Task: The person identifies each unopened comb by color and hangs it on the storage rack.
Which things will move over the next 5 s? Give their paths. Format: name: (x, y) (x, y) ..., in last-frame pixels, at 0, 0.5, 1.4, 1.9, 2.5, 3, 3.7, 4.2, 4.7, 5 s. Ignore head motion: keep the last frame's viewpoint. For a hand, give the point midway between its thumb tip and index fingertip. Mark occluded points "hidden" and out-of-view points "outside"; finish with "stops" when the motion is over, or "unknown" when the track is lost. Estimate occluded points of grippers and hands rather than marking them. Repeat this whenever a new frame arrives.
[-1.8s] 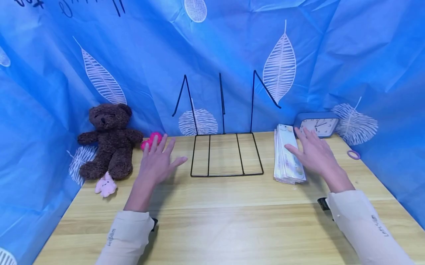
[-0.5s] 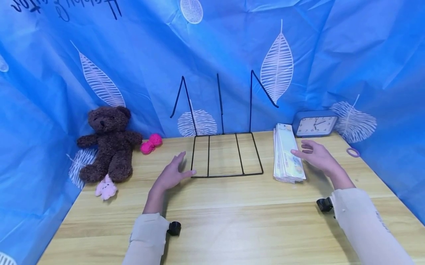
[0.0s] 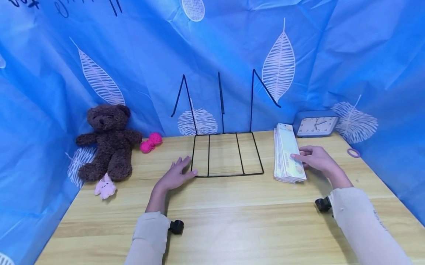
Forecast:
pale yellow packaged comb: (290, 151) (291, 150) (294, 143) (283, 135) (274, 132) (269, 132) (261, 132) (259, 133) (255, 134) (254, 133)
right hand: (297, 153) (299, 156) (305, 147) (300, 143) (294, 141) (291, 142) (286, 141) (285, 142) (281, 142) (280, 141)

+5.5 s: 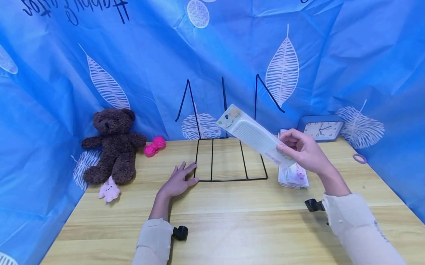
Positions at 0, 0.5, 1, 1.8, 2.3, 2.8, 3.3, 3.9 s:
pale yellow packaged comb: (256, 135) (250, 135) (244, 134) (241, 123) (239, 116) (237, 112) (234, 112) (229, 111)
right hand: (280, 146) (270, 148) (260, 147) (256, 135) (253, 128) (249, 123) (245, 124) (242, 124)

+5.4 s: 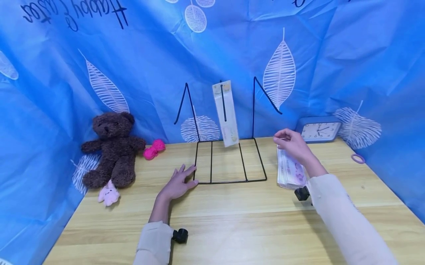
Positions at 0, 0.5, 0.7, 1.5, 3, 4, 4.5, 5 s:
pink packaged comb: (293, 163) (293, 163) (293, 163) (296, 158) (301, 147) (301, 126) (301, 119) (298, 119)
right hand: (275, 137) (291, 141) (294, 143) (298, 150) (304, 135) (313, 121) stops

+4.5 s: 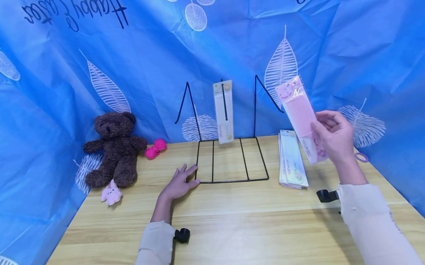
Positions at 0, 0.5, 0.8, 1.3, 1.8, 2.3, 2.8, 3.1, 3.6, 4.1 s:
pink packaged comb: (301, 119) (300, 119) (302, 119) (300, 123) (298, 128) (296, 133) (296, 135) (296, 135) (284, 135) (277, 134)
right hand: (316, 118) (316, 117) (318, 120) (316, 124) (314, 129) (312, 134) (312, 136) (312, 135) (299, 137) (289, 134)

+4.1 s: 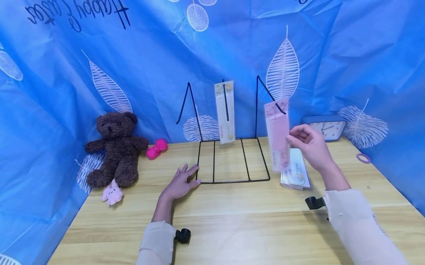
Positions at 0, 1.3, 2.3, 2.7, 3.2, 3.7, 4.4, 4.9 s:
pink packaged comb: (278, 135) (267, 120) (259, 114) (261, 113) (256, 108) stops
right hand: (290, 135) (277, 120) (269, 112) (271, 113) (274, 115) (287, 125) (297, 136) (303, 144)

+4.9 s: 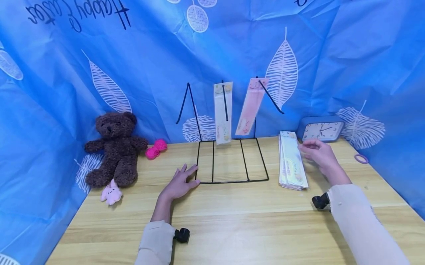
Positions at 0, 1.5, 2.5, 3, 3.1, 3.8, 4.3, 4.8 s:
pale yellow packaged comb: (293, 158) (296, 157) (300, 149) (299, 135) (299, 133) (299, 120) (299, 112) (298, 105)
right hand: (301, 145) (301, 155) (306, 144) (307, 133) (308, 131) (311, 120) (312, 114) (313, 110)

